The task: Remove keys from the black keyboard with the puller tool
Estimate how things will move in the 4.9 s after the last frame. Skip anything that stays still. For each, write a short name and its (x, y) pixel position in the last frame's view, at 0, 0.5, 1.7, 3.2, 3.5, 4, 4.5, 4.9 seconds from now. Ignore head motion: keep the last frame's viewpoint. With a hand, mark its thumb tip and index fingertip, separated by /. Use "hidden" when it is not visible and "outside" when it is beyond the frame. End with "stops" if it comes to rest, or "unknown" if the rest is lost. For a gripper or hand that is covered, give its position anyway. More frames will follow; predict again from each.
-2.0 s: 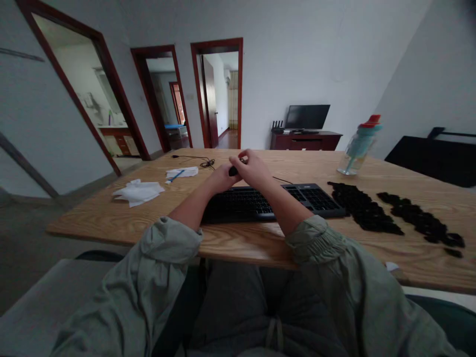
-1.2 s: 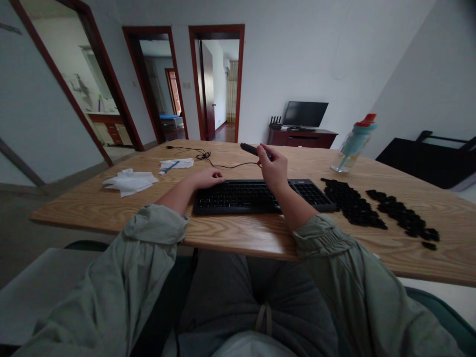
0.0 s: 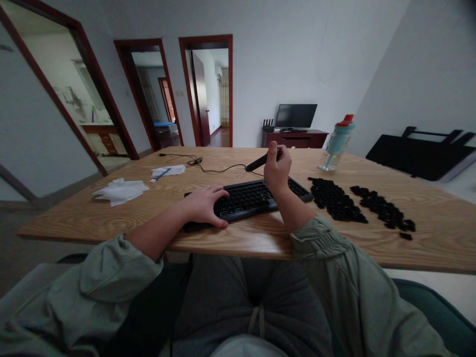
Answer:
black keyboard: (245, 201) (246, 187) (265, 193) stops
black keycap puller tool: (263, 161) (270, 155) (260, 174) (309, 247) (306, 233) (323, 211) (309, 235) (310, 231)
left hand: (228, 227)/(230, 197) (252, 209)/(238, 181) unknown
right hand: (274, 142)/(270, 156) (271, 141)/(274, 151) (248, 181)/(251, 183) (280, 231)/(286, 235) (279, 222)/(284, 227) (294, 218)/(293, 209) (291, 243)/(283, 228) (293, 240)/(282, 225)

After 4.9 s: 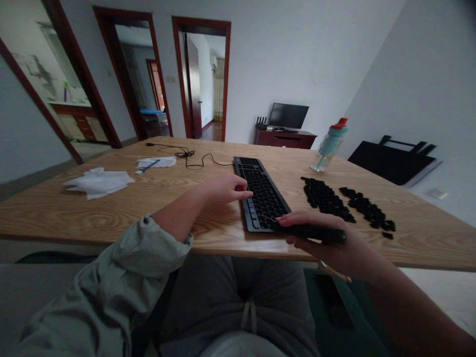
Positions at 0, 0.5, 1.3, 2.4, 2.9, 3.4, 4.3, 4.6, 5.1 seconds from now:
black keycap puller tool: (310, 232) (299, 214) (282, 194) (297, 215) (302, 251) (291, 271) (286, 206) (284, 202) (283, 200)
left hand: (254, 196)/(239, 198) (252, 201)/(241, 200) (251, 200)/(239, 200) (257, 227)/(258, 225) (254, 229)/(251, 223) (251, 233)/(249, 230) (253, 228)/(251, 217) (254, 228)/(249, 217) (253, 234)/(254, 219)
right hand: (292, 241)/(282, 226) (284, 231)/(271, 217) (276, 214)/(262, 207) (282, 222)/(271, 213) (290, 250)/(272, 234) (290, 269)/(261, 246) (263, 220)/(259, 213) stops

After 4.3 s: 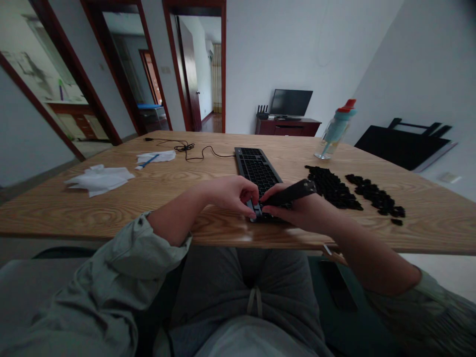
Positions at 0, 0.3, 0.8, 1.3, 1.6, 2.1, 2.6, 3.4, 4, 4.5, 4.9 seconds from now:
black keycap puller tool: (289, 194) (286, 191) (285, 189) (287, 179) (288, 181) (291, 176) (291, 175) (293, 179) (318, 218) (311, 210) (310, 205)
left hand: (255, 219)/(253, 208) (256, 219)/(251, 207) (256, 224)/(256, 209) (257, 228)/(256, 212) (260, 221)/(255, 209) (262, 201)/(257, 200) (266, 203)/(261, 194) (263, 198)/(259, 196) (262, 211)/(258, 204) (259, 213)/(254, 206) (258, 217)/(253, 208)
right hand: (265, 210)/(261, 203) (265, 212)/(260, 204) (264, 213)/(259, 205) (266, 207)/(261, 200) (267, 205)/(263, 197) (275, 174)/(268, 184) (276, 172)/(271, 176) (280, 173)/(277, 182) (302, 203)/(298, 214) (299, 194)/(295, 211) (284, 195)/(292, 212)

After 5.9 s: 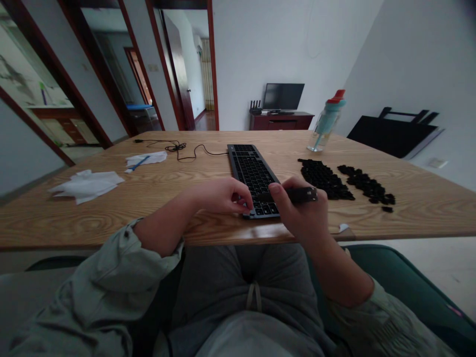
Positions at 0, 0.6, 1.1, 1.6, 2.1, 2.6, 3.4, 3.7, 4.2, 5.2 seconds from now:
black keycap puller tool: (293, 195) (291, 198) (305, 213) (290, 251) (279, 263) (267, 268) (266, 267) (264, 268) (296, 234) (263, 177)
left hand: (246, 215)/(251, 213) (246, 216)/(250, 215) (248, 216)/(253, 216) (248, 217)/(247, 217) (248, 215)/(247, 212) (248, 215)/(248, 212) (246, 216)/(251, 209) (246, 216)/(252, 209) (244, 213)/(251, 206) (241, 206)/(243, 205)
right hand: (271, 188)/(279, 201) (269, 189)/(276, 199) (282, 200)/(288, 212) (272, 240)/(276, 238) (265, 246)/(266, 250) (256, 252)/(258, 252) (256, 253)/(256, 251) (256, 254)/(255, 250) (265, 222)/(267, 216) (249, 196)/(258, 199)

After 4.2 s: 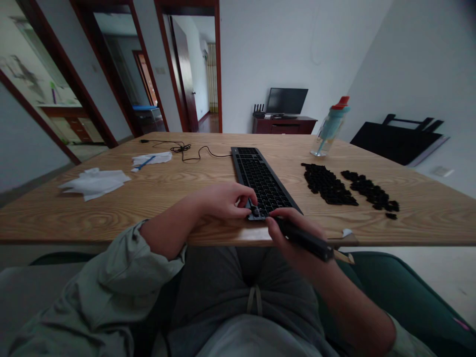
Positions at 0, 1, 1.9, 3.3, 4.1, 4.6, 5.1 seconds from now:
black keyboard: (260, 179) (260, 179) (260, 179) (260, 179) (260, 179) (259, 180) (245, 178)
black keycap puller tool: (300, 237) (268, 179) (264, 181) (268, 177) (290, 167) (300, 168) (281, 164)
left hand: (248, 214)/(255, 208) (245, 208)/(246, 207) (243, 206)/(246, 208) (253, 221)/(256, 210) (261, 191)/(259, 191) (253, 178)/(253, 177) (243, 155)/(241, 161)
right hand: (269, 224)/(270, 218) (253, 198)/(261, 201) (246, 201)/(256, 211) (245, 199)/(252, 206) (257, 173)/(254, 182) (288, 158)/(272, 168) (272, 150)/(260, 164)

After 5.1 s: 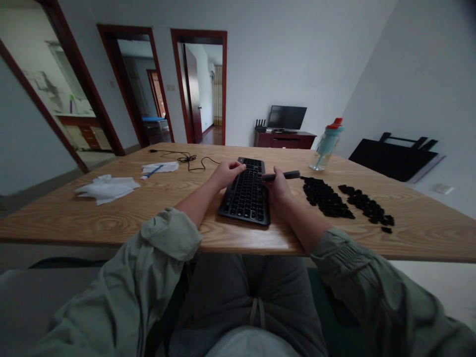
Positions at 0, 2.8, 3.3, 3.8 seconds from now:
black keycap puller tool: (280, 177) (405, 201) (401, 192) (398, 182)
left hand: (246, 167)/(244, 173) (236, 182)/(234, 177) (236, 187)/(235, 184) (237, 188)/(237, 184)
right hand: (272, 163)/(262, 176) (391, 208)/(393, 211) unknown

